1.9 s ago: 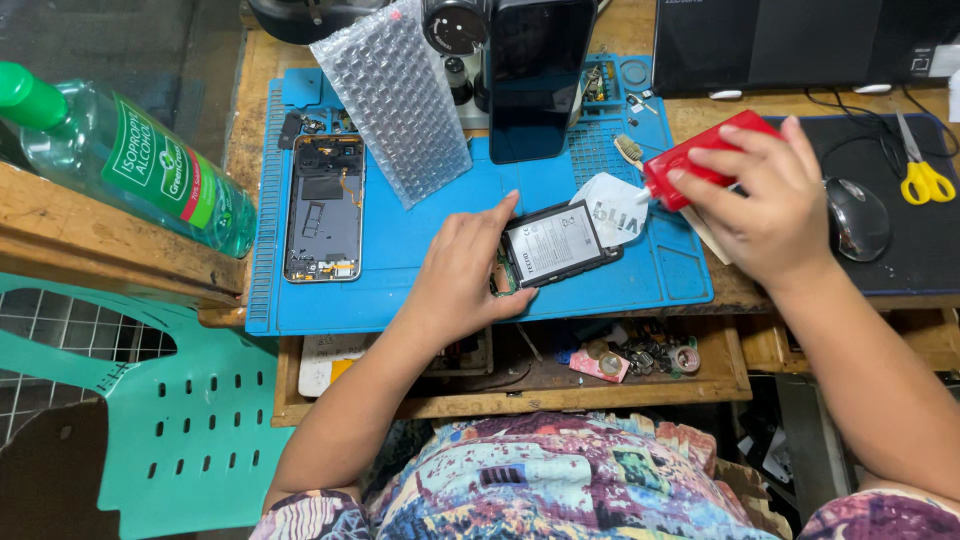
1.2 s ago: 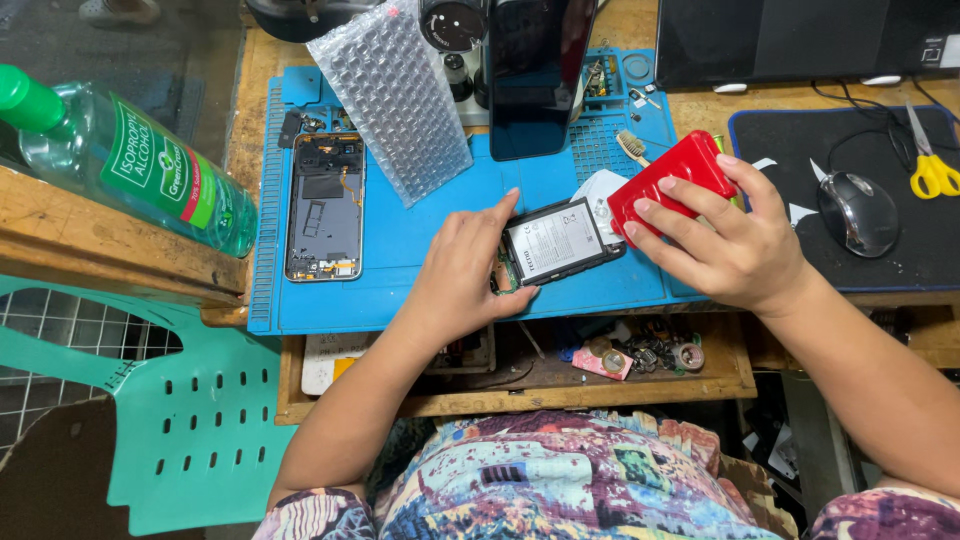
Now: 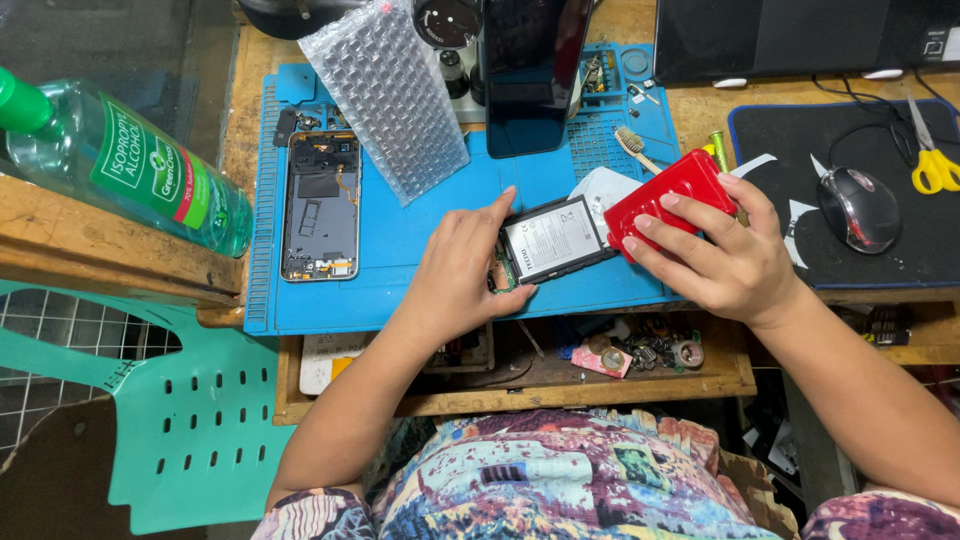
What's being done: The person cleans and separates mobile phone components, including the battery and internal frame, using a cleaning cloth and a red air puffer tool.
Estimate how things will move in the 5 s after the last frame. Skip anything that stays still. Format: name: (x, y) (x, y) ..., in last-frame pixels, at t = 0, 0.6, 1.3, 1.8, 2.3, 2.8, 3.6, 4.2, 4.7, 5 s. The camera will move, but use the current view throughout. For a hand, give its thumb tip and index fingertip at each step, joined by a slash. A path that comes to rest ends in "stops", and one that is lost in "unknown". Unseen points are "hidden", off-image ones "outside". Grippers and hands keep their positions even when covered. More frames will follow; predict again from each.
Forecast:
red fluid can with nozzle: (669, 204) (668, 217) (640, 228) (605, 235) (579, 246) (619, 239) (655, 157) (616, 161) (612, 163) (591, 166)
phone frame with battery: (552, 241) (550, 240) (543, 242) (534, 240) (526, 237) (540, 243) (555, 246) (548, 252) stops
left hand: (528, 292)/(508, 190) (528, 290)/(506, 187) (526, 291)/(497, 185) (524, 290)/(495, 185) (524, 303)/(488, 183) (524, 301)/(488, 181) (527, 297)/(504, 183) stops
right hand: (652, 245)/(631, 244) (651, 256)/(631, 255) (626, 266)/(599, 266) (588, 275)/(566, 280) (564, 283)/(543, 290) (605, 276)/(581, 277) (640, 202)/(615, 191) (595, 210)/(578, 213) (592, 215)/(573, 216) (574, 214)/(553, 216)

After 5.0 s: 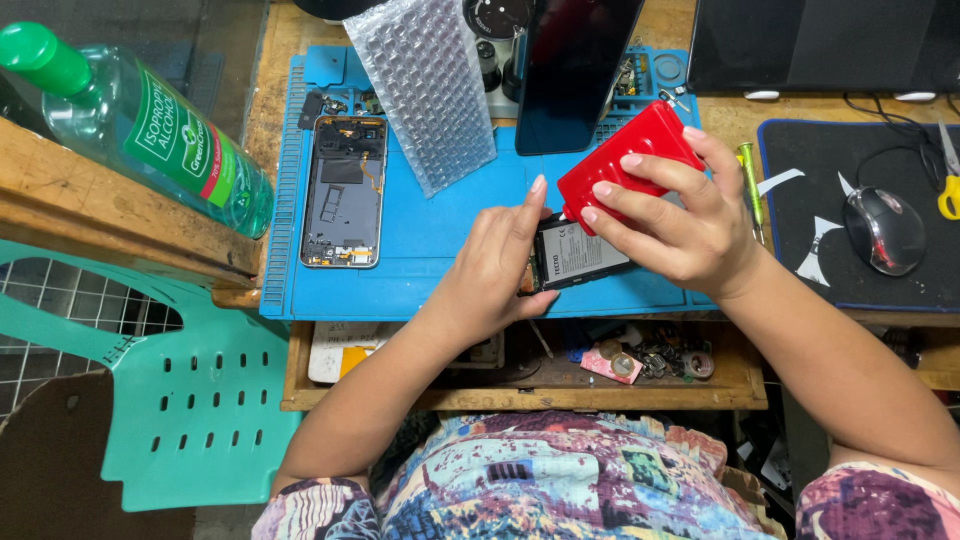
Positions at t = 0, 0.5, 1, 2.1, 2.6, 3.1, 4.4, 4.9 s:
red fluid can with nozzle: (630, 166) (672, 159) (700, 155) outside outside outside (667, 13) (667, 13)
white plastic pry card: (635, 193) (635, 193) (635, 193) (635, 193) (635, 193) (635, 193) (653, 220) (664, 224)
left hand: (552, 294)/(542, 180) (551, 295)/(542, 181) (552, 294)/(545, 181) (550, 293)/(532, 172) (547, 294)/(525, 174) (558, 303)/(523, 176) (559, 295)/(548, 198) (561, 291)/(557, 210)
right hand: (607, 214)/(587, 214) (644, 211)/(628, 209) (664, 209)/(651, 208) outside outside outside/(707, 1) (649, 219)/(644, 202) (662, 225)/(658, 206)

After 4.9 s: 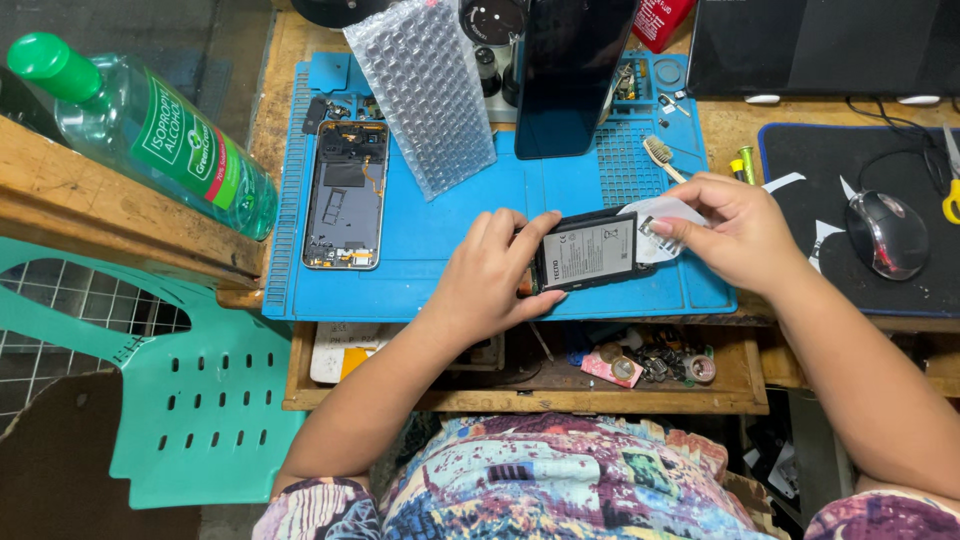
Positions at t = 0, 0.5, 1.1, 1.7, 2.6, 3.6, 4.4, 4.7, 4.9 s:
white plastic pry card: (658, 228) (666, 240) (660, 240) (643, 234) (621, 231) (584, 235) (574, 226) (601, 220) (621, 220)
left hand: (558, 295)/(553, 214) (556, 296)/(565, 217) (554, 299)/(568, 216) (555, 293)/(563, 214) (537, 255)/(546, 241) (540, 255)/(549, 240) (537, 244)/(542, 236) (537, 243)/(541, 233) (540, 240)/(545, 222)
right hand: (659, 229)/(656, 211) (671, 226)/(656, 214) (671, 239)/(650, 229) (632, 228)/(643, 215) (637, 246)/(627, 241) (623, 240)/(598, 238) (624, 241)/(575, 228) (636, 226)/(620, 215) (638, 254)/(634, 214)

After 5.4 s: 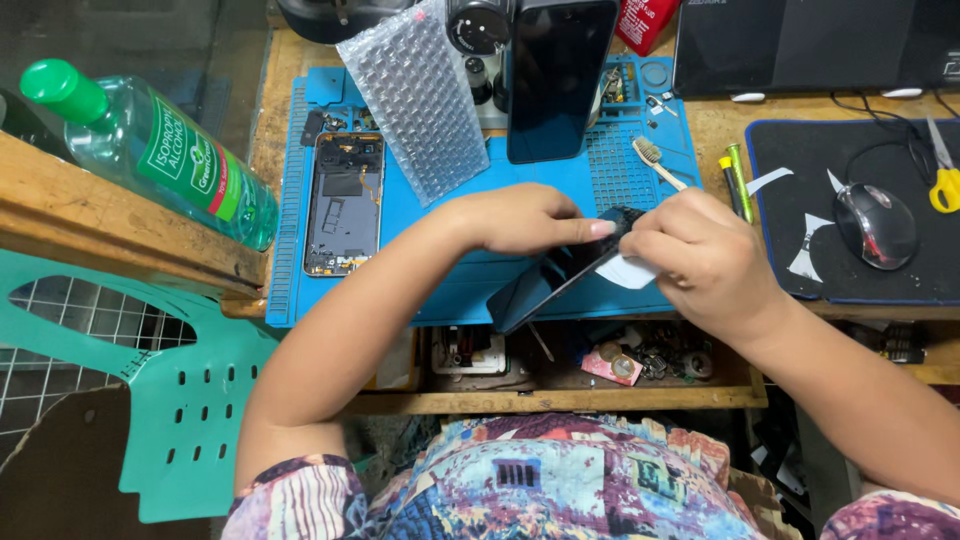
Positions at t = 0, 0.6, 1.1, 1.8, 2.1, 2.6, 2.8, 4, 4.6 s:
phone frame with battery: (558, 273) (542, 245) (552, 252) (553, 263) (550, 268) (554, 269) (555, 266) (556, 277) (558, 278)
white plastic pry card: (626, 270) (592, 215) (592, 204) (598, 229) (598, 233) (593, 233) (589, 227) (591, 241) (595, 246)
left hand: (610, 229)/(578, 239) (612, 150)/(637, 183) (611, 152)/(631, 204) (620, 176)/(619, 226) (621, 179)/(614, 231) (613, 171)/(620, 224) (608, 163)/(625, 209) (601, 169)/(609, 222) (608, 174)/(617, 222)
right hand: (648, 250)/(630, 246) (616, 199)/(598, 196) (644, 198)/(597, 187) (640, 220)/(602, 210) (639, 225)/(599, 213) (619, 242)/(592, 214) (599, 245)/(586, 207) (600, 242)/(579, 211) (599, 241)/(585, 217)

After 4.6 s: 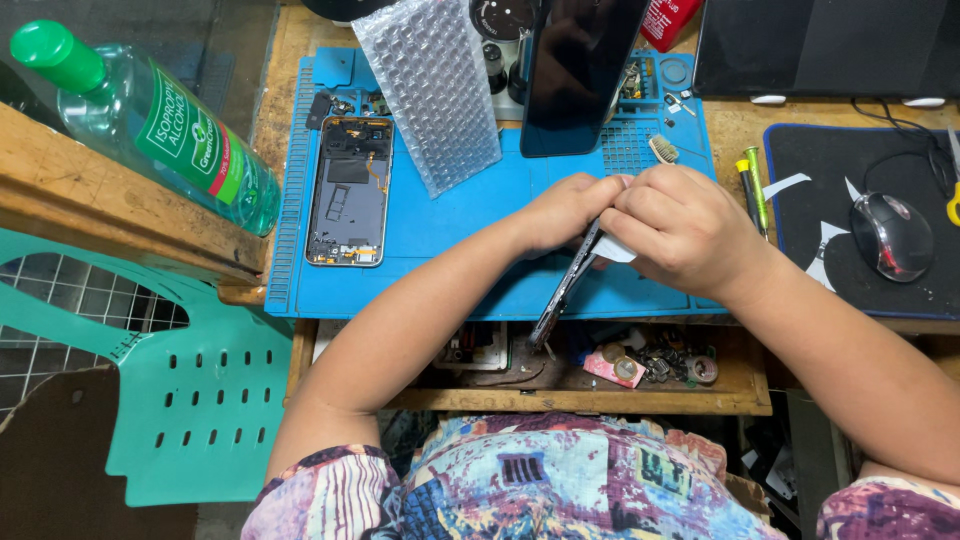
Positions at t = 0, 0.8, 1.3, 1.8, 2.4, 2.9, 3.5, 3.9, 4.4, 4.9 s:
phone frame with battery: (569, 279) (579, 256) (605, 221) (622, 234) (631, 249) (614, 208) (596, 211) (574, 235) (592, 264) (590, 264)
white plastic pry card: (614, 249) (630, 230) (689, 179) (702, 224) (785, 237) (739, 216) (689, 240) (707, 256) (679, 273) (659, 264)
left hand: (625, 176)/(630, 224) (622, 163)/(644, 215) (620, 246)/(673, 187) (627, 279)/(678, 173) (625, 281)/(680, 198) (587, 157)/(656, 144) (569, 176)/(612, 141) (519, 178)/(554, 174) (520, 236)/(568, 232) (522, 243)/(569, 234)
right hand: (617, 244)/(606, 219) (646, 215)/(632, 197) (732, 179)/(697, 164) (731, 220)/(703, 201) (762, 225)/(795, 223) (717, 212)/(751, 179) (677, 236)/(682, 219) (692, 251)/(702, 236) (663, 268)/(676, 253) (664, 270)/(654, 243)

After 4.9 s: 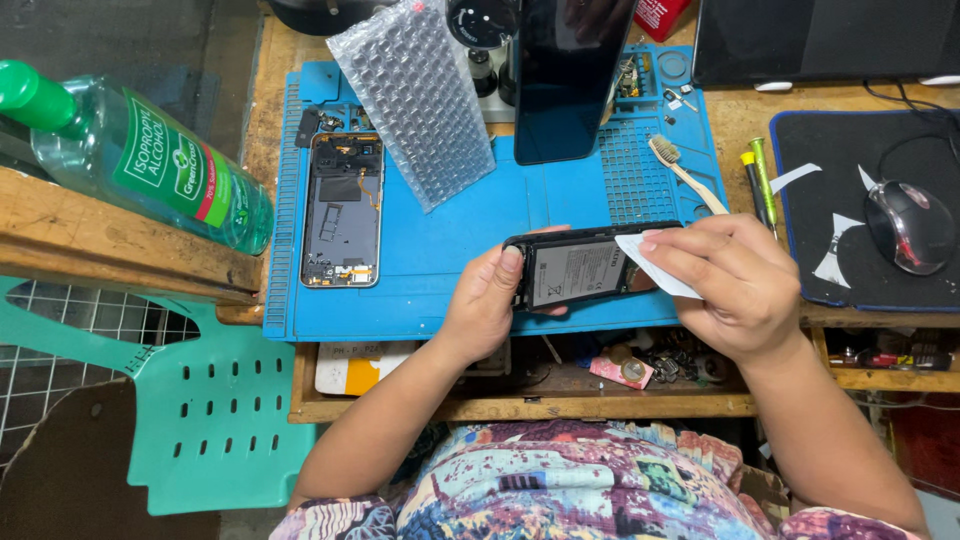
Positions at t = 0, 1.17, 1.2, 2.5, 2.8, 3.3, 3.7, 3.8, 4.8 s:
phone frame with battery: (585, 267) (581, 268) (581, 268) (569, 281) (566, 283) (565, 284) (572, 276) (574, 267) (569, 259)
white plastic pry card: (655, 266) (641, 245) (641, 245) (599, 270) (593, 266) (578, 264) (575, 246) (573, 223) (553, 198)
left hand: (513, 250)/(564, 236) (519, 251)/(566, 235) (519, 251)/(566, 235) (523, 265)/(565, 243) (520, 266)/(563, 244) (519, 265)/(560, 245) (519, 256)/(556, 244) (519, 245)/(555, 243) (521, 221)/(535, 224)
right hand: (662, 271)/(648, 245) (636, 243)/(622, 226) (634, 242)/(621, 225) (589, 266)/(583, 252) (583, 261)/(577, 249) (569, 263)/(563, 248) (570, 245)/(555, 238) (567, 235)/(552, 223) (554, 226)/(553, 137)

